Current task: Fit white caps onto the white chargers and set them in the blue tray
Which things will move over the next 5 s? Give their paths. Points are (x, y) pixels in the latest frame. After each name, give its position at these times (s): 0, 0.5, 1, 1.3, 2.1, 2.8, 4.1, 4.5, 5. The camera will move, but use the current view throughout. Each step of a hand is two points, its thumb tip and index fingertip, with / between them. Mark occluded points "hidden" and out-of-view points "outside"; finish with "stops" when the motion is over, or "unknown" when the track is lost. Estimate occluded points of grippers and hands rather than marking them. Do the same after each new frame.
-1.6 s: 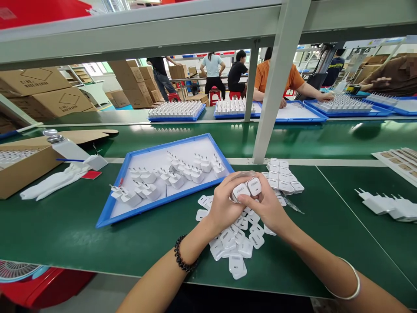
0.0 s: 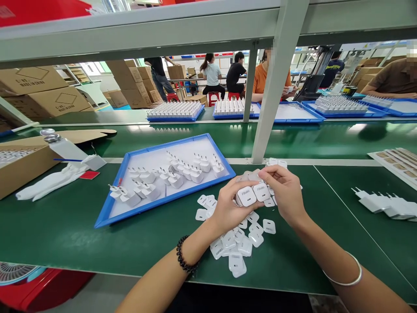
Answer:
pair of white chargers: (253, 194) (252, 193) (251, 196) (240, 176) (196, 149) hidden hidden hidden hidden
pair of white chargers: (370, 201) (370, 201) (370, 201) (370, 201) (370, 201) (369, 192) (241, 200) (242, 200) (235, 191)
white charger cap: (247, 197) (245, 195) (245, 199) (235, 177) hidden hidden hidden hidden hidden
left hand: (267, 205)/(261, 188) (263, 201)/(261, 185) (255, 202)/(260, 188) (249, 183)/(245, 167) (207, 144)/(199, 145) (240, 183)/(244, 173) (243, 205)/(252, 196) (249, 212)/(251, 197) (234, 192)/(241, 180)
right hand: (260, 172)/(261, 175) (248, 186)/(249, 172) (240, 191)/(246, 183) (263, 171)/(253, 169) (280, 149)/(277, 151) (362, 191)/(381, 188) (243, 185)/(238, 184) (255, 176)/(254, 178) (254, 178)/(257, 179)

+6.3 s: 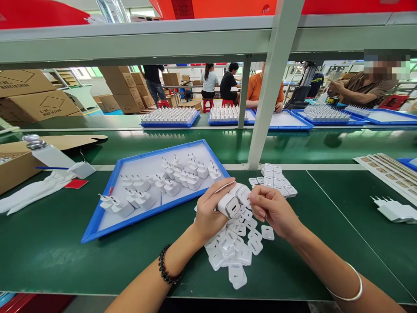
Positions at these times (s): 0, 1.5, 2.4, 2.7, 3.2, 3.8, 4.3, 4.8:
left hand: (232, 199)/(238, 185) (233, 198)/(239, 185) (235, 201)/(242, 187) (235, 201)/(242, 187) (236, 201)/(242, 187) (243, 204)/(245, 188) (241, 203)/(243, 187) (244, 205)/(244, 188)
right hand: (249, 194)/(255, 205) (249, 193)/(259, 204) (249, 194)/(261, 207) (248, 193)/(260, 206) (248, 194)/(259, 208) (251, 194)/(262, 210) (251, 195)/(260, 211) (245, 198)/(264, 208)

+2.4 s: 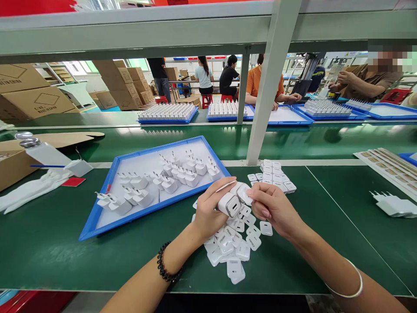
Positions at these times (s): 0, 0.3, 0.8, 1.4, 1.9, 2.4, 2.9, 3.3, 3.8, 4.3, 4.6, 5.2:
pair of white chargers: (233, 200) (233, 200) (234, 200) (235, 200) (235, 200) (234, 200) (237, 206) (242, 209) (237, 200) (230, 193) stops
white charger cap: (246, 195) (245, 194) (245, 194) (246, 193) (246, 194) (244, 194) (246, 199) (253, 207) (247, 197) (236, 186) (236, 185) (239, 187)
left hand: (232, 198)/(240, 184) (232, 198)/(239, 184) (233, 198)/(240, 184) (241, 201)/(242, 185) (238, 200)/(241, 184) (242, 202)/(242, 185) (244, 206)/(245, 189) (256, 220)/(255, 198) (243, 206)/(245, 189) (224, 193)/(234, 181) (224, 193)/(233, 180) (226, 195)/(236, 182)
right hand: (246, 191)/(258, 204) (245, 190)/(257, 203) (245, 191)/(256, 205) (249, 191)/(259, 207) (249, 192)/(257, 208) (242, 195)/(262, 205) (247, 188)/(256, 205) (250, 184)/(247, 187) (259, 172)/(256, 178) (246, 191)/(248, 191) (241, 197)/(243, 203) (238, 201)/(244, 208)

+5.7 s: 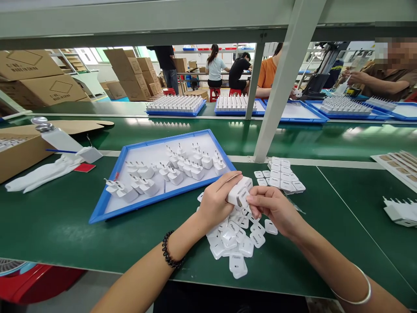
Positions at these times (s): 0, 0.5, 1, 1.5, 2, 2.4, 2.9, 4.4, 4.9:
pair of white chargers: (239, 191) (240, 193) (241, 194) (242, 192) (247, 199) (247, 201) (248, 202) (166, 150) hidden
pair of white chargers: (399, 212) (399, 212) (399, 212) (399, 212) (399, 212) (399, 212) (399, 212) (399, 212) (409, 201)
white charger cap: (248, 183) (249, 185) (250, 185) (251, 187) (256, 195) (257, 196) (258, 200) hidden hidden
left hand: (234, 191)/(245, 179) (237, 193)/(246, 180) (239, 194)/(248, 180) (246, 194)/(248, 182) (253, 201)/(255, 189) (253, 202)/(257, 189) (253, 204)/(259, 192) (177, 138)/(176, 145) (199, 146)/(206, 144)
right hand: (244, 197)/(253, 206) (244, 198)/(255, 210) (244, 198)/(255, 211) (243, 196)/(258, 196) (244, 197)/(242, 182) (252, 192)/(243, 182) (247, 197)/(245, 185) (247, 173)/(246, 173) (390, 194)/outside

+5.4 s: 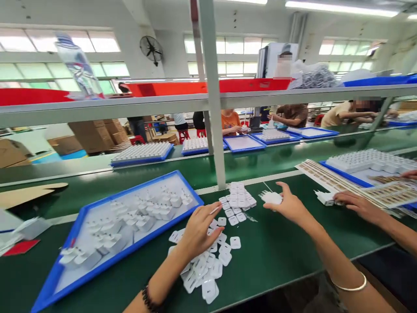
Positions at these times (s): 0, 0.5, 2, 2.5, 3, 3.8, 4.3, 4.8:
pair of white chargers: (271, 198) (210, 226) (203, 226) (204, 228) (206, 229) stops
left hand: (220, 226)/(223, 206) (207, 229)/(217, 217) (204, 225)/(201, 211) (206, 227)/(205, 212) (208, 227)/(207, 213) (215, 228)/(210, 212) stops
right hand: (266, 205)/(276, 185) (208, 230)/(203, 201) (213, 218)/(217, 223) (213, 219)/(218, 224) (213, 219)/(220, 225) (217, 215)/(222, 222) (216, 218)/(223, 225) (216, 220)/(224, 227)

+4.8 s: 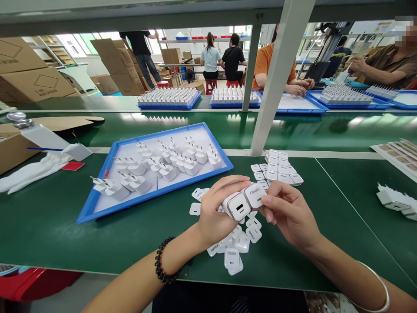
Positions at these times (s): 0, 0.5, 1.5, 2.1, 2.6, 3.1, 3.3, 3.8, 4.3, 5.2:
left hand: (254, 205)/(254, 186) (259, 211)/(256, 187) (254, 206)/(255, 187) (252, 207)/(256, 187) (246, 201)/(252, 200) (253, 203)/(254, 185) (252, 202)/(254, 185) (251, 201)/(254, 185) (252, 202)/(256, 188) (250, 201)/(252, 186)
right hand: (261, 197)/(272, 209) (261, 199)/(273, 211) (251, 204)/(273, 213) (262, 185)/(267, 208) (253, 191)/(262, 207) (251, 198)/(252, 212) (251, 199)/(253, 213) (249, 200)/(252, 215) (250, 202)/(259, 220) (249, 203)/(259, 221)

